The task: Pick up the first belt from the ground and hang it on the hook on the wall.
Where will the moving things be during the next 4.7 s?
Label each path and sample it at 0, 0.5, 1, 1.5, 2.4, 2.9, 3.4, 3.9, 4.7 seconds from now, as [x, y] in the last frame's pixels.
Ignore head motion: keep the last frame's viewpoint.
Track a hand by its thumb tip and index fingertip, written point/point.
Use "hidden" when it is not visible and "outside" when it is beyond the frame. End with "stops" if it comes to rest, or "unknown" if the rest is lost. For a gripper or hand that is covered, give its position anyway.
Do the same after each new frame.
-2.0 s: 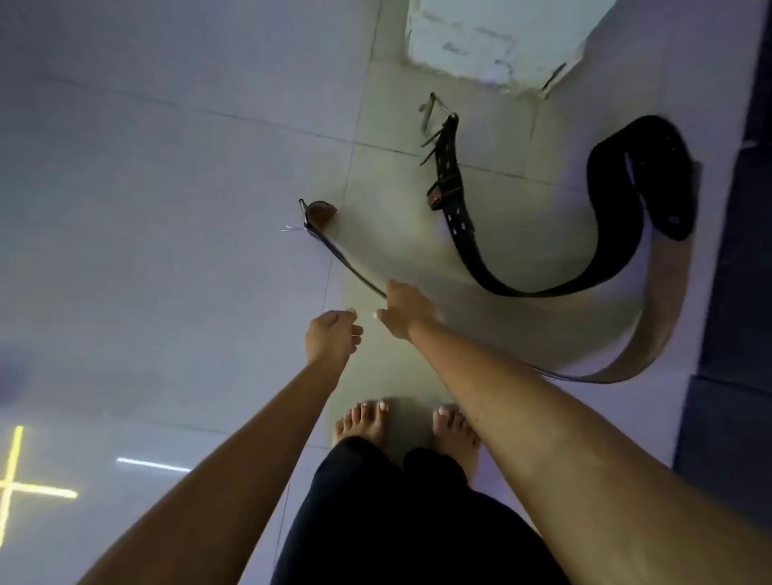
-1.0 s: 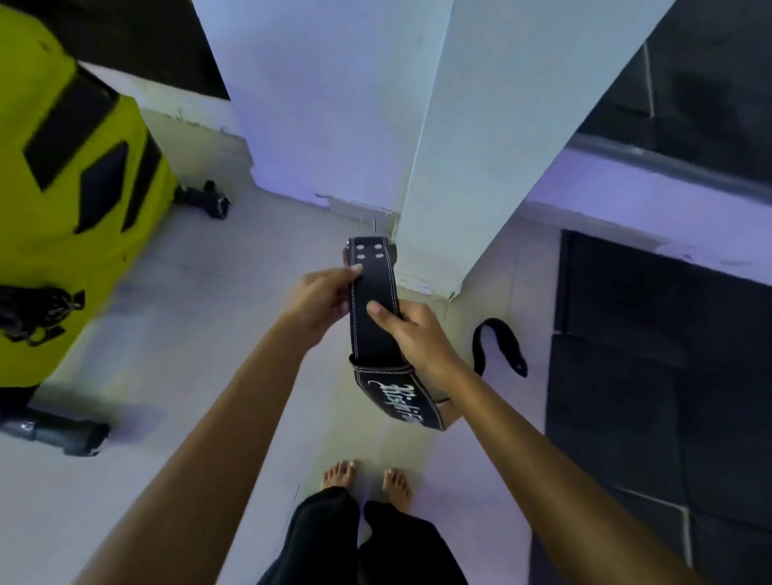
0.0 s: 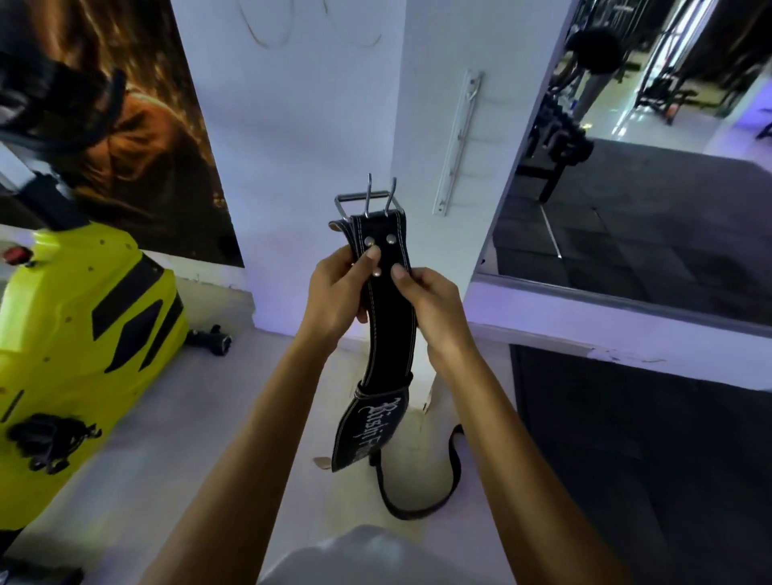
black Rishi Fitness weightlifting belt: [374, 416] [399, 415] [401, 419] [393, 429] [364, 445] [352, 426] [427, 351] [455, 275] [467, 11]
left hand: [373, 247]/[379, 270] [396, 237]/[392, 261] [422, 342]/[418, 327] [403, 257]/[368, 189] [403, 284]/[398, 254] [390, 283]/[384, 235] [454, 196]/[462, 177] [465, 135]/[456, 86] outside
right hand: [396, 267]/[388, 281] [400, 312]/[403, 312] [427, 238]/[433, 260] [413, 298]/[416, 313] [425, 273]/[448, 251] [409, 279]/[440, 257] [470, 196]/[495, 170] [482, 130]/[503, 99] outside

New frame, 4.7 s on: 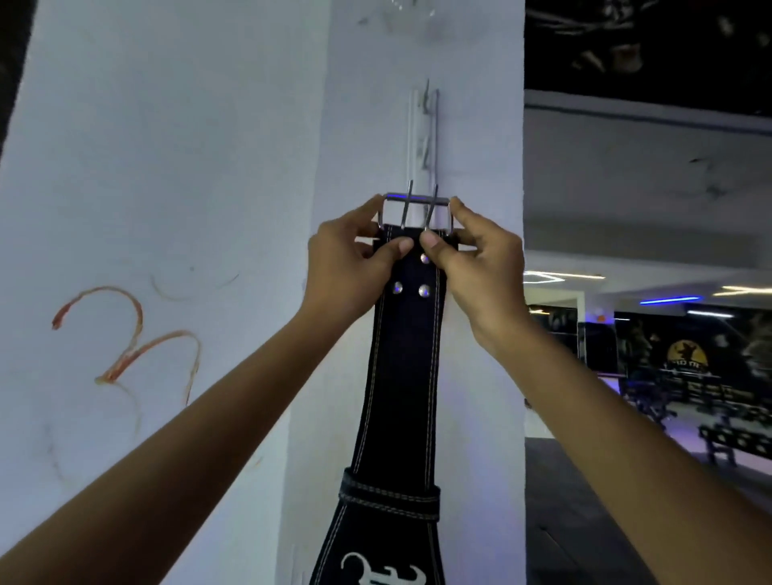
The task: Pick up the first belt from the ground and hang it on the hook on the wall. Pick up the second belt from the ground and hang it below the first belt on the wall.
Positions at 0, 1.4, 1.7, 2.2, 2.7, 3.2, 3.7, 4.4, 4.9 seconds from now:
black Rishi Fitness weightlifting belt: [386, 531] outside outside stops
left hand: [407, 241]/[384, 195] [414, 424]/[400, 434] [360, 505]/[351, 480] outside unknown
right hand: [421, 235]/[451, 200] [435, 436]/[437, 427] [464, 502]/[509, 453] outside unknown

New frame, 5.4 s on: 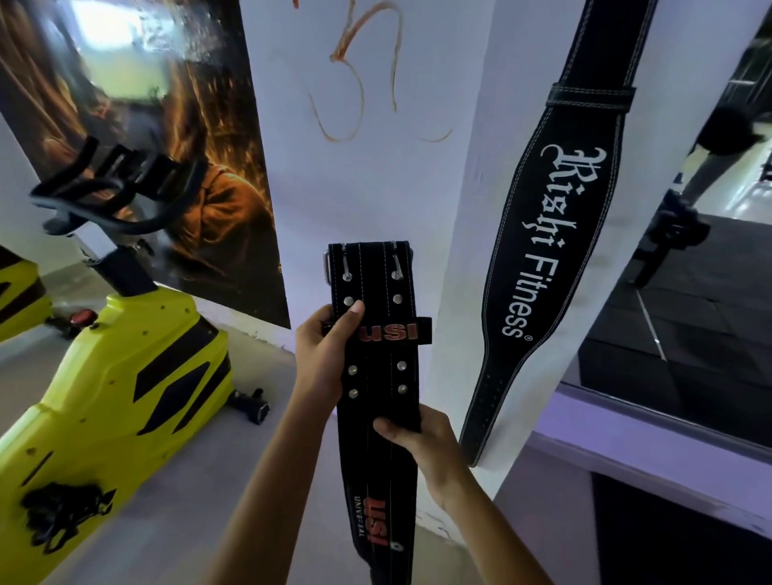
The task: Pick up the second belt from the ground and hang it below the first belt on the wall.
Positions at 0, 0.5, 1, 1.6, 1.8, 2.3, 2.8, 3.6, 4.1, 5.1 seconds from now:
black USI weightlifting belt with orange logo: [379, 482] [390, 451] [416, 459] [425, 486] [422, 485] [437, 474] [469, 485] [509, 287] [572, 159] [547, 177]
left hand: [361, 306]/[363, 318] [407, 365]/[397, 347] [407, 368]/[406, 363] [421, 393]/[425, 348] [410, 400]/[428, 345] [420, 343]/[421, 305] [455, 300]/[465, 315] outside outside outside
right hand: [373, 424]/[374, 406] [412, 353]/[417, 337] [430, 348]/[436, 338] [472, 315]/[458, 316] [461, 339]/[455, 331] [471, 344]/[477, 308] [548, 306]/[513, 313] outside outside outside

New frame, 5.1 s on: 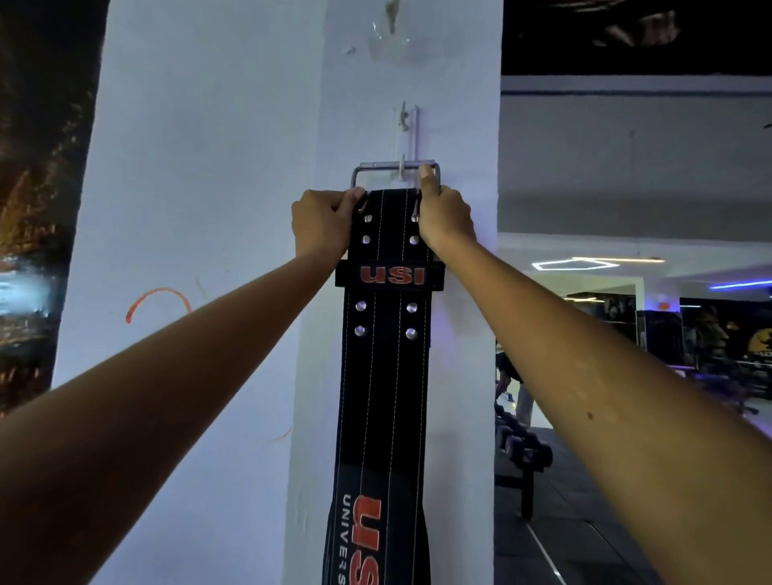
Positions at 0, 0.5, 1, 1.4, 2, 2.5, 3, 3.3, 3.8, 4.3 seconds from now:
black USI weightlifting belt with orange logo: [379, 507] [382, 543] [384, 560] [379, 545] [378, 555] [384, 546] [387, 536] [390, 533] [379, 529] [360, 529]
left hand: [360, 185]/[355, 224] [372, 234]/[364, 242] [352, 390]/[351, 387] [341, 510]/[344, 493] outside outside outside outside outside outside
right hand: [426, 165]/[419, 210] [430, 232]/[419, 241] [417, 414]/[412, 420] [412, 534]/[412, 517] outside outside outside outside outside outside

